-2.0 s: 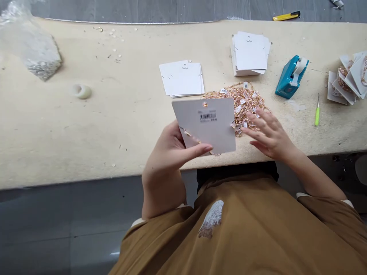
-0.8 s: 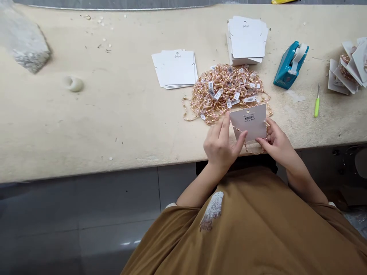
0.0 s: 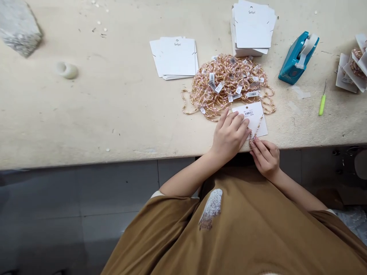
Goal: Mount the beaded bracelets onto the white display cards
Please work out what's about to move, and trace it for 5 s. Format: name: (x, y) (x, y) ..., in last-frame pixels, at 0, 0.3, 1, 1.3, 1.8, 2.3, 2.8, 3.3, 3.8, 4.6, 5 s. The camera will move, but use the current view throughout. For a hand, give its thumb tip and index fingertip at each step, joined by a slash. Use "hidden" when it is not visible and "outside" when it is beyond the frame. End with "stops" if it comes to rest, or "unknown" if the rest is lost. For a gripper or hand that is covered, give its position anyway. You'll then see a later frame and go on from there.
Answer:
pink and gold beaded bracelet: (255, 134) (260, 133) (257, 139) (256, 141) (257, 145) (258, 145) (256, 143) (258, 140) (257, 140) (263, 141) (261, 140)
left hand: (248, 130)/(247, 121) (249, 134)/(247, 128) (246, 135)/(259, 128) (248, 135)/(262, 131) (248, 137)/(258, 132) (249, 135)/(255, 131) (251, 135)/(258, 130) (252, 133)/(256, 128) (253, 133)/(255, 130) stops
right hand: (251, 152)/(249, 142) (257, 150)/(252, 144) (260, 155)/(254, 151) (260, 156)/(253, 153) (258, 158)/(257, 153) (263, 158)/(263, 160) (259, 159)/(260, 163) (255, 141)/(258, 143) (257, 149)/(254, 146) (257, 145)/(264, 138) (255, 140)/(262, 140)

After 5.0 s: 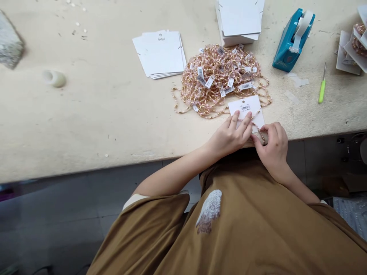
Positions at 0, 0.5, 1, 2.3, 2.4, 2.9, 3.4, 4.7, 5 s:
pink and gold beaded bracelet: (259, 134) (255, 136) (254, 135) (249, 119) (249, 119) (251, 119) (253, 123) (254, 124) (250, 126)
left hand: (248, 130)/(249, 123) (242, 142)/(255, 124) (242, 145)/(255, 126) (249, 155)/(253, 128) (250, 155)/(252, 128) (250, 156)/(253, 128) (249, 154)/(252, 128) (248, 158)/(254, 130) (246, 156)/(250, 132)
right hand: (252, 134)/(261, 133) (256, 137)/(254, 141) (262, 146)/(258, 145) (253, 120)/(249, 118) (252, 128)/(250, 122) (257, 126)/(257, 127) (256, 128)/(251, 124) (261, 145)/(259, 143) (250, 127)/(247, 126)

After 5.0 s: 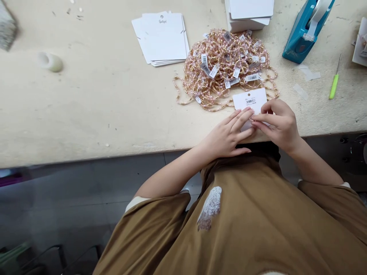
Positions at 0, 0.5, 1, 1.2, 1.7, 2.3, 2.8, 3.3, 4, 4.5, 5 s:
pink and gold beaded bracelet: (255, 121) (255, 122) (256, 118) (257, 120) (260, 113) stops
strip of clear tape: hidden hidden hidden hidden hidden (312, 29) (315, 33) (296, 59) (297, 50) (294, 53) (299, 53)
left hand: (249, 152)/(253, 127) (248, 148)/(256, 125) (248, 149)/(256, 126) (248, 150)/(257, 120) stops
right hand: (255, 122)/(251, 121) (251, 113)/(256, 103) (267, 131)/(256, 123) (262, 138)/(258, 124) (317, 73)/(313, 66) (311, 31)/(317, 38) (308, 38)/(303, 48) (286, 75)/(289, 70) (293, 51)/(292, 57) (299, 49)/(293, 60) (298, 48)/(304, 60)

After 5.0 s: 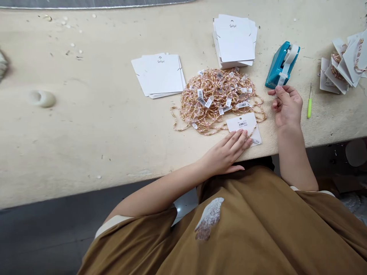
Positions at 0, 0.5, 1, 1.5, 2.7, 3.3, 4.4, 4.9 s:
pink and gold beaded bracelet: (252, 133) (252, 133) (252, 133) (252, 133) (249, 141) (251, 139) (249, 140) (250, 135)
strip of clear tape: (279, 85) (275, 86) (272, 93) (274, 88) (250, 138) stops
left hand: (246, 170)/(250, 140) (247, 170)/(251, 140) (246, 169)/(250, 140) (246, 169)/(251, 139) (242, 145)/(246, 139) (246, 140)/(248, 138) (246, 142)/(244, 136) (238, 137)/(241, 136)
right hand: (277, 82)/(283, 89) (277, 81)/(278, 90) (274, 80)/(277, 93) (270, 83)/(275, 93) (251, 139)/(253, 137) (253, 134)/(258, 130) (253, 147)/(250, 139) (253, 149)/(246, 140)

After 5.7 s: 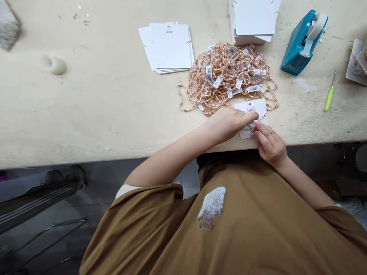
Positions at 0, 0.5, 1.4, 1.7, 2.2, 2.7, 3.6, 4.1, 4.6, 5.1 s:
left hand: (247, 121)/(250, 119) (250, 119)/(250, 120) (248, 125)/(244, 127) (245, 126)/(242, 132) (243, 126)/(241, 132) (243, 126)/(241, 132) (249, 146)/(250, 128) (248, 144)/(253, 122) (248, 144)/(256, 121) (246, 140)/(246, 115)
right hand: (258, 140)/(253, 132) (260, 140)/(250, 127) (253, 145)/(250, 129) (252, 145)/(249, 128) (252, 145)/(249, 129) (253, 147)/(249, 136) (256, 146)/(256, 137) (259, 145)/(260, 131) (265, 145)/(267, 129) (260, 144)/(263, 133)

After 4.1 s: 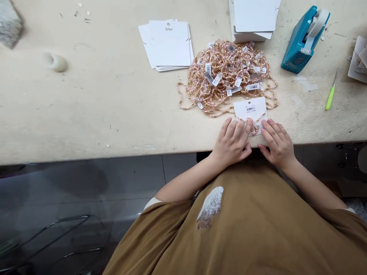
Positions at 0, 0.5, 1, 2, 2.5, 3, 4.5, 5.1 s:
white card with mounted bracelet: hidden hidden hidden outside (341, 70) (297, 88) (248, 100) (248, 101)
left hand: (247, 143)/(253, 121) (247, 143)/(255, 120) (245, 139)/(246, 114) (239, 101)/(239, 80) (222, 82)/(226, 80) (247, 78)/(270, 61) (251, 94)/(246, 77) (248, 89)/(248, 78)

